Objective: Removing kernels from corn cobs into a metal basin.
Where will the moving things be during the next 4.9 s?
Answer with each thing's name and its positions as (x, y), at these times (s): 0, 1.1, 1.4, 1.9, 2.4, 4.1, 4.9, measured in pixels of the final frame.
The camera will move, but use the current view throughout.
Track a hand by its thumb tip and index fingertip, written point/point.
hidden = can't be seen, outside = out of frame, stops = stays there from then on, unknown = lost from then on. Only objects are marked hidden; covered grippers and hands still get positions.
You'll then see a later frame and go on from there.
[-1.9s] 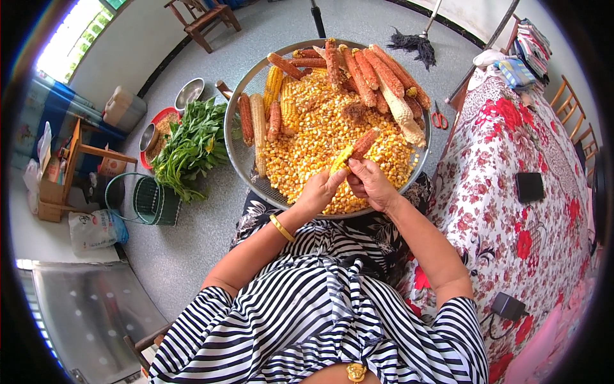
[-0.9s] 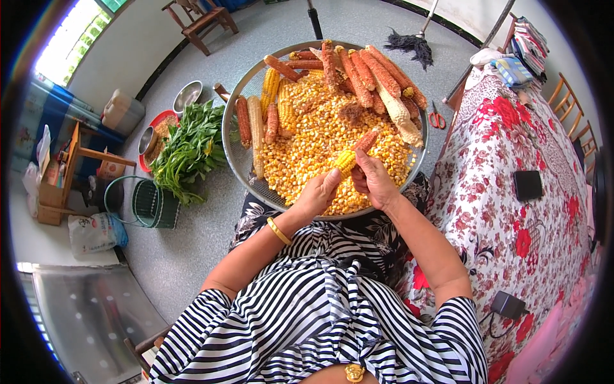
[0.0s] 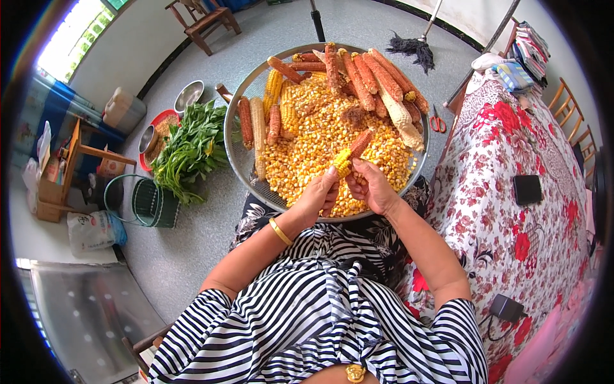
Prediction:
partly shelled red corn cob with yellow kernels: (350, 155) (353, 156) (350, 154) (351, 144) (358, 144) (352, 152) (359, 151)
left hand: (333, 167)/(330, 190) (336, 166)/(332, 189) (330, 164)/(329, 186) (337, 166)/(338, 184) (343, 166)/(342, 187) (341, 169)/(340, 188) (349, 176)/(338, 180)
right hand: (356, 157)/(355, 172) (353, 161)/(356, 175) (353, 160)/(350, 169) (354, 159)/(346, 152) (365, 153)/(354, 155) (354, 159)/(352, 169) (366, 150)/(361, 167)

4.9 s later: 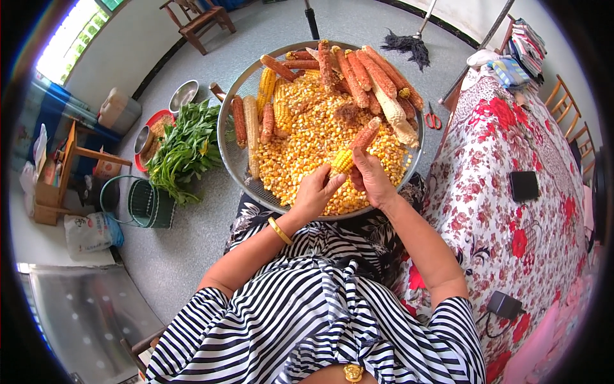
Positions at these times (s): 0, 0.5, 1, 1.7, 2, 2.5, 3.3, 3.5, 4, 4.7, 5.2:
partly shelled red corn cob with yellow kernels: (353, 149) (349, 150) (348, 151) (345, 151) (346, 149) (348, 149) (333, 142) (331, 144) (313, 153) (320, 171) (316, 167)
left hand: (343, 174)/(332, 179) (335, 170)/(335, 190) (335, 169)/(335, 189) (333, 169)/(334, 189) (328, 165)/(332, 187) (334, 167)/(334, 188) (320, 172)/(308, 173) (309, 171)/(300, 162) (292, 171)/(285, 154) (308, 163)/(311, 165) (311, 163)/(318, 163)
right hand: (360, 147)/(356, 165) (358, 152)/(351, 170) (353, 155)/(353, 174) (348, 158)/(344, 173) (351, 158)/(343, 171) (349, 160)/(342, 170) (349, 163)/(345, 148) (348, 163)/(344, 150) (343, 162)/(343, 151) (328, 159)/(315, 162) (323, 167)/(314, 162)

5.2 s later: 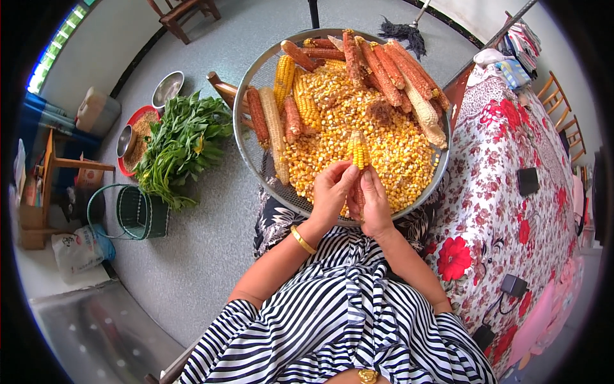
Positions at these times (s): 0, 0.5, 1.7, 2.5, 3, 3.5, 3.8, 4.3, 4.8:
partly shelled red corn cob with yellow kernels: (358, 170) (361, 172) (364, 172) (364, 174) (370, 175) (368, 171) (371, 170) (377, 168) (378, 168)
left hand: (353, 166)/(358, 166) (353, 159)/(362, 165) (358, 159)/(360, 170) (356, 153)/(361, 167) (360, 152)/(367, 166) (364, 146)/(368, 161) (366, 145)/(365, 159) (365, 149)/(368, 160) (372, 149)/(369, 153)
right hand: (367, 171)/(354, 165) (369, 173)/(358, 165) (369, 177)/(360, 166) (366, 181)/(356, 173) (373, 178)/(362, 168) (376, 173)/(364, 175) (375, 173)/(363, 172) (388, 167)/(373, 184) (391, 168)/(374, 171)

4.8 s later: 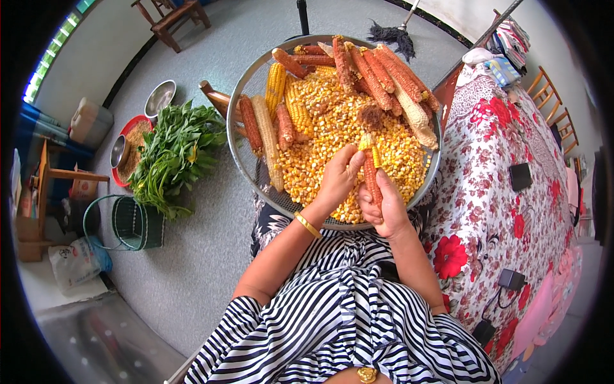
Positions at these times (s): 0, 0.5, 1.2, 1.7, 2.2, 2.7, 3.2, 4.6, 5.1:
left hand: (363, 153)/(361, 157) (362, 148)/(361, 154) (363, 163)/(368, 174) (352, 159)/(367, 169) (348, 158)/(365, 168) (347, 155)/(364, 166) (346, 151)/(364, 162) (356, 151)/(368, 149) (350, 147)/(362, 152)
right hand: (383, 171)/(367, 174) (379, 168)/(365, 169) (366, 175)/(367, 158) (363, 175)/(368, 157) (361, 177)/(370, 156) (357, 179)/(369, 156) (357, 179)/(370, 157) (362, 174)/(379, 154) (358, 174)/(373, 152)

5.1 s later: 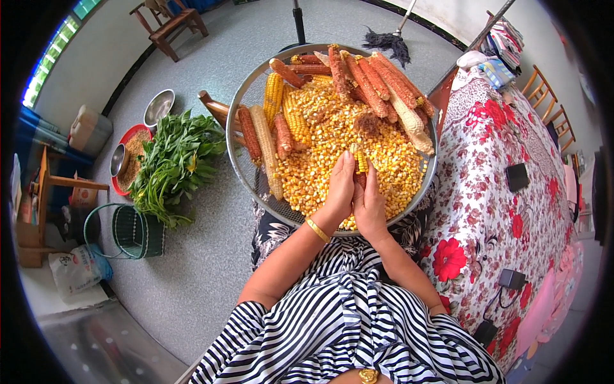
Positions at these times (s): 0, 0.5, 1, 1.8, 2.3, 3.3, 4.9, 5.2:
left hand: (347, 155)/(359, 160) (344, 158)/(364, 163) (350, 158)/(365, 160) (344, 156)/(359, 164) (344, 154)/(360, 157) (350, 158)/(345, 163) (366, 172)/(356, 171) (360, 169)/(358, 173)
right hand: (356, 182)/(370, 160) (353, 184)/(371, 159) (361, 180)/(374, 158) (354, 186)/(372, 162) (356, 187)/(373, 160) (362, 187)/(365, 172) (367, 184)/(380, 161) (364, 186)/(375, 168)

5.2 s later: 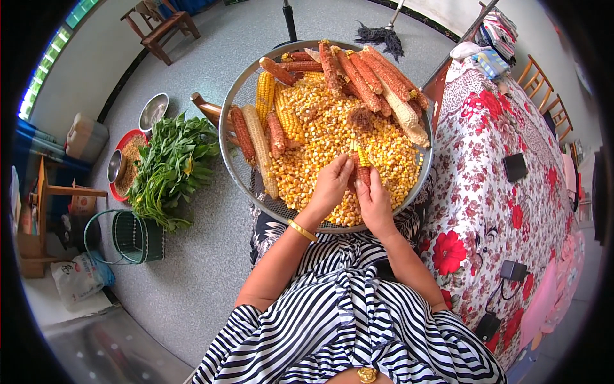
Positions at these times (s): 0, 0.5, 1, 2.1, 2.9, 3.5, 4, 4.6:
left hand: (355, 164)/(353, 169) (357, 163)/(360, 167) (355, 168)/(360, 164) (348, 162)/(351, 171) (344, 155)/(349, 167) (346, 156)/(355, 156) (354, 158)/(347, 158) (350, 157)/(343, 165)

